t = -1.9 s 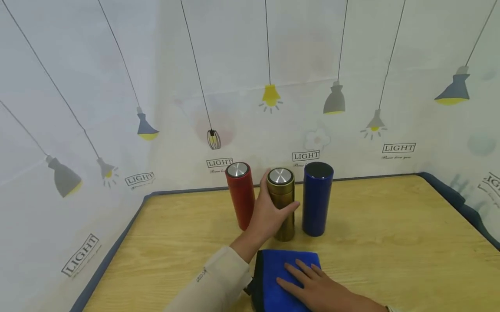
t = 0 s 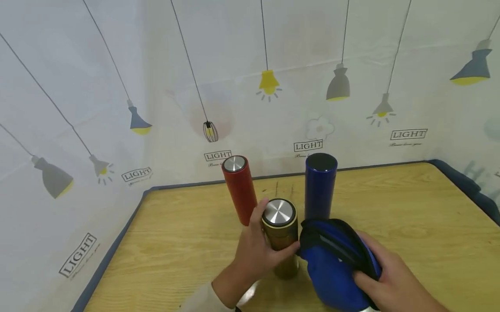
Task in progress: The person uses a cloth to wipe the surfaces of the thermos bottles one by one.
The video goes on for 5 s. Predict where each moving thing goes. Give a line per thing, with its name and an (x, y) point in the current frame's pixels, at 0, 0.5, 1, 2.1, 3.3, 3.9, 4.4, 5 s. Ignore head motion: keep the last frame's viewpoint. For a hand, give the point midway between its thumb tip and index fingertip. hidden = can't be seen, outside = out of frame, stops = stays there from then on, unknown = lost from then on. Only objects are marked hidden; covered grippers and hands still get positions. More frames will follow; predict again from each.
blue cloth with black edging: (338, 263) (314, 224) (309, 229) (308, 234) (310, 231) (309, 238) (309, 237) (313, 232)
right hand: (344, 244) (320, 223) (305, 231) (296, 242) (302, 238) (297, 238) (298, 234) (305, 231)

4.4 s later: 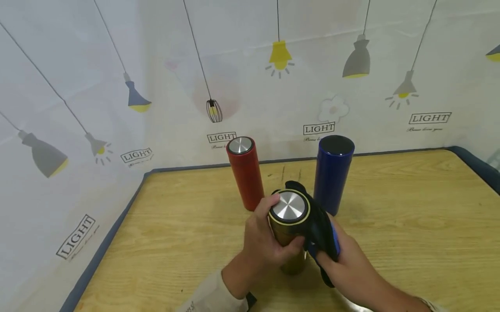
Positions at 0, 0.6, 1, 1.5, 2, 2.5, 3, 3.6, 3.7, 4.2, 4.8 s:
blue cloth with black edging: (320, 228) (324, 222) (324, 226) (325, 227) (324, 235) (325, 241) (329, 236) (327, 243) (328, 240) (327, 241) (327, 234)
right hand: (309, 224) (317, 222) (320, 241) (314, 230) (318, 237) (320, 243) (324, 237) (322, 237) (323, 232) (314, 234) (316, 225)

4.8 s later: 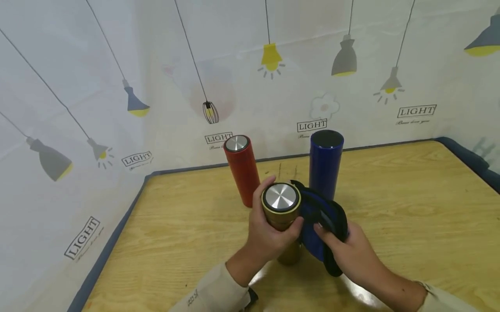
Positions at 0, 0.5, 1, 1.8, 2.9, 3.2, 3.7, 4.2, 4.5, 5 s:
gold thermos bottle: (284, 225) (285, 226) (285, 225) (285, 225) (283, 225) (284, 224) (288, 243) (292, 245) (288, 235) (296, 256)
blue cloth with black edging: (320, 224) (321, 231) (320, 231) (321, 224) (315, 201) (306, 188) (281, 195) (283, 195) (291, 199) (293, 204)
left hand: (287, 196) (288, 195) (287, 195) (286, 195) (283, 205) (284, 204) (286, 203) (290, 206) stops
right hand: (310, 216) (311, 221) (310, 220) (311, 214) (312, 204) (302, 188) (279, 204) (283, 203) (290, 205) (293, 212)

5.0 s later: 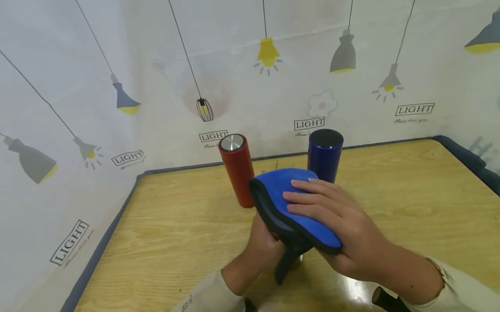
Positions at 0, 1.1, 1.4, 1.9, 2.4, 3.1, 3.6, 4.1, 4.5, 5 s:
gold thermos bottle: (295, 260) (293, 259) (294, 259) (294, 257) (279, 231) (288, 227) (282, 216) (280, 214) (278, 215) (253, 209)
blue cloth with black edging: (293, 210) (286, 207) (289, 208) (287, 207) (292, 206) (327, 202) (352, 194) (343, 209) (345, 227) (329, 228)
left hand: (290, 210) (288, 209) (291, 210) (288, 211) (286, 205) (287, 207) (285, 198) (281, 194) (278, 196) (252, 190)
right hand: (293, 218) (287, 216) (290, 215) (288, 214) (294, 212) (333, 199) (354, 191) (347, 204) (348, 219) (336, 227)

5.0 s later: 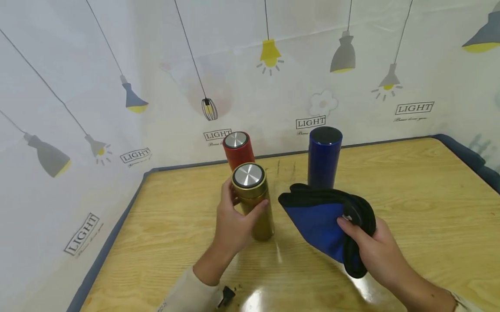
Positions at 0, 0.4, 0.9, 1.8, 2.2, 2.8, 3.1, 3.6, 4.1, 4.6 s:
gold thermos bottle: (255, 203) (214, 191) (204, 181) (206, 177) stops
red thermos bottle: (239, 156) (239, 156) (239, 156) (239, 156) (239, 156) (252, 166) (261, 177) (287, 207) (299, 216) (298, 212)
blue cloth with black edging: (328, 222) (319, 225) (319, 228) (320, 228) (321, 225) (326, 221) (329, 219) (331, 218) (330, 209) (325, 219)
left hand: (255, 185) (213, 172) (200, 165) (243, 161) (244, 140) (245, 144) (257, 155) (285, 187) (300, 198) (299, 197)
right hand: (335, 220) (328, 222) (323, 219) (329, 223) (329, 219) (328, 214) (331, 213) (333, 212) (326, 198) (316, 224)

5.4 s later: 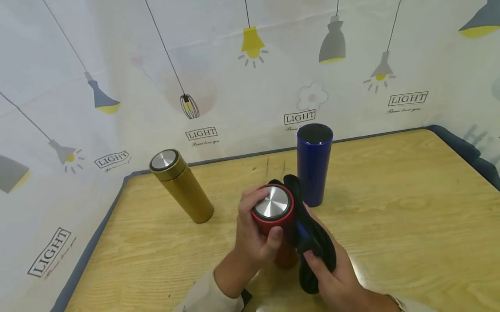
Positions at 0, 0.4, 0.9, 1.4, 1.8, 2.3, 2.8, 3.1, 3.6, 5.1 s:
blue cloth with black edging: (310, 232) (313, 232) (310, 236) (311, 238) (312, 233) (313, 234) (312, 234) (312, 234) (312, 233) (304, 201)
right hand: (305, 224) (305, 221) (295, 222) (296, 222) (300, 220) (301, 222) (299, 220) (299, 218) (299, 217) (293, 192)

